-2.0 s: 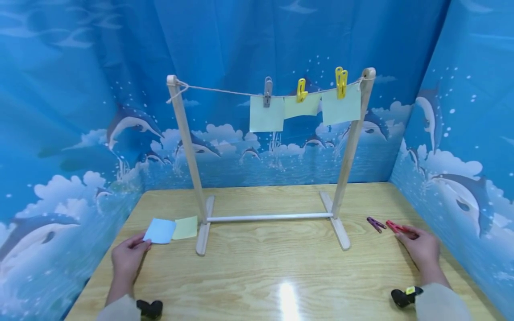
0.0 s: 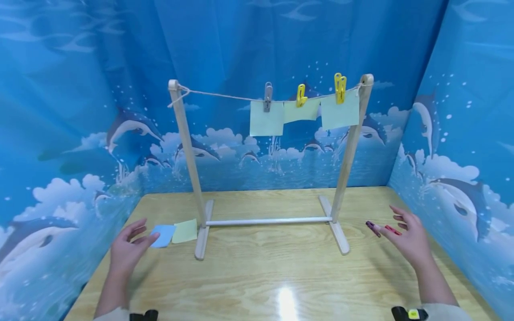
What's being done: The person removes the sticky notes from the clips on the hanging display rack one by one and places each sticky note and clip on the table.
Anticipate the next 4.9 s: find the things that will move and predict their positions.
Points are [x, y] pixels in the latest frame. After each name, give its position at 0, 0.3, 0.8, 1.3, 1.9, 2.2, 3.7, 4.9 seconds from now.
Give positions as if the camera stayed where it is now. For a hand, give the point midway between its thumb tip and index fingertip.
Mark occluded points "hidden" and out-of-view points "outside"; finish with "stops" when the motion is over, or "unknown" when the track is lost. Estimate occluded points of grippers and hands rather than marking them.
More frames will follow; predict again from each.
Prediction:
left hand: [150, 225] [152, 220] [158, 211] [171, 204] [185, 195] [192, 192] [221, 169] [242, 148]
right hand: [384, 215] [380, 212] [372, 206] [363, 200] [356, 193] [355, 191] [338, 163] [304, 129]

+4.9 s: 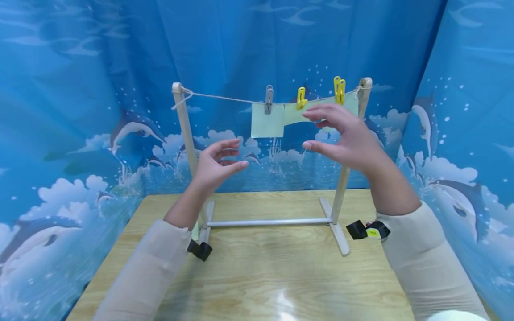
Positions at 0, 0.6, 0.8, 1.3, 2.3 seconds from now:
left hand: [243, 149] [251, 139] [254, 134] [258, 129] [261, 128]
right hand: [305, 130] [287, 106] [282, 102] [274, 87] [267, 82]

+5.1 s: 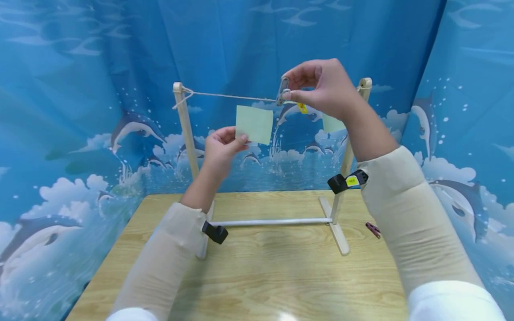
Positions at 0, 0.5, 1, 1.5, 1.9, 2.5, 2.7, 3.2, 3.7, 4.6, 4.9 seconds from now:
pale green sticky note: [254, 125] [242, 127] [229, 132] [219, 140] [215, 149] [203, 164] [197, 170] [183, 181] [172, 193] [172, 217] [171, 226]
gray clip: [283, 91] [288, 103] [303, 118] [309, 140] [315, 155] [329, 170] [333, 174] [345, 183] [355, 190] [367, 209] [371, 217]
left hand: [246, 131] [234, 134] [220, 137] [211, 145] [207, 154] [195, 169] [189, 175] [176, 187] [164, 199] [161, 225] [159, 231]
right hand: [284, 88] [292, 101] [307, 114] [314, 137] [320, 154] [334, 171] [338, 174] [350, 182] [362, 189] [373, 208] [376, 216]

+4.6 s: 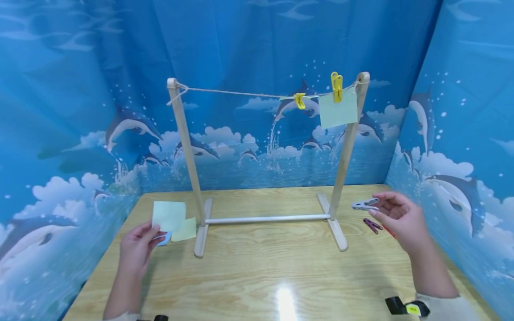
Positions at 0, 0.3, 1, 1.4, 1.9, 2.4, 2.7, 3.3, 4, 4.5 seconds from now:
pale green sticky note: [169, 216] [168, 224] [171, 238] [178, 242] [179, 244] [182, 245] stops
gray clip: [365, 205] [369, 212] [368, 227] [371, 230] [371, 237] stops
left hand: [158, 224] [156, 230] [158, 244] [164, 247] [166, 251] [168, 252] [167, 252] [166, 245] [180, 231] [197, 217]
right hand: [371, 204] [374, 212] [374, 232] [376, 233] [376, 241] [374, 240] [374, 242] [372, 230] [365, 218] [358, 200]

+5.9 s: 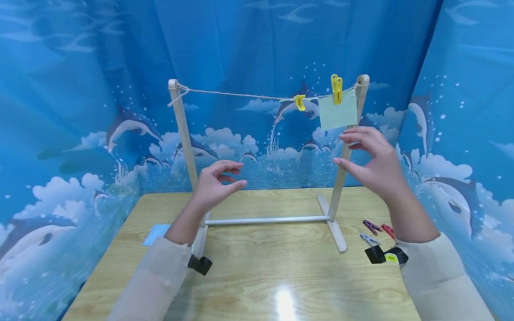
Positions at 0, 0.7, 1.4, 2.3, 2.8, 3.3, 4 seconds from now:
yellow-green sticky note: hidden hidden hidden [294, 106] [293, 109] [292, 111] [284, 112]
yellow clip: [300, 103] [300, 103] [300, 103] [300, 91] [301, 93] [303, 98] [309, 91]
left hand: [244, 173] [259, 149] [267, 127] [279, 114] [282, 115] [279, 116] [269, 118]
right hand: [338, 149] [322, 120] [303, 102] [297, 91] [301, 89] [304, 95] [315, 87]

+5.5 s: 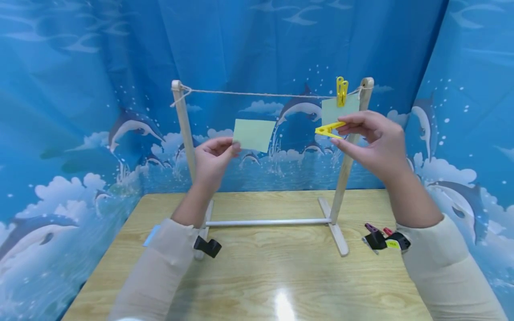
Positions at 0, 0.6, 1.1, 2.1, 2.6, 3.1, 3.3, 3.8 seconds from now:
yellow-green sticky note: [254, 135] [226, 147] [207, 156] [182, 191] [170, 205] [159, 218] [157, 226] [150, 237]
yellow clip: [329, 130] [340, 147] [346, 158] [353, 184] [358, 195] [365, 207] [365, 213] [370, 223]
left hand: [238, 141] [211, 152] [191, 163] [164, 195] [155, 211] [144, 227] [140, 234] [133, 245]
right hand: [337, 131] [348, 149] [354, 161] [361, 186] [366, 198] [371, 209] [369, 216] [373, 227]

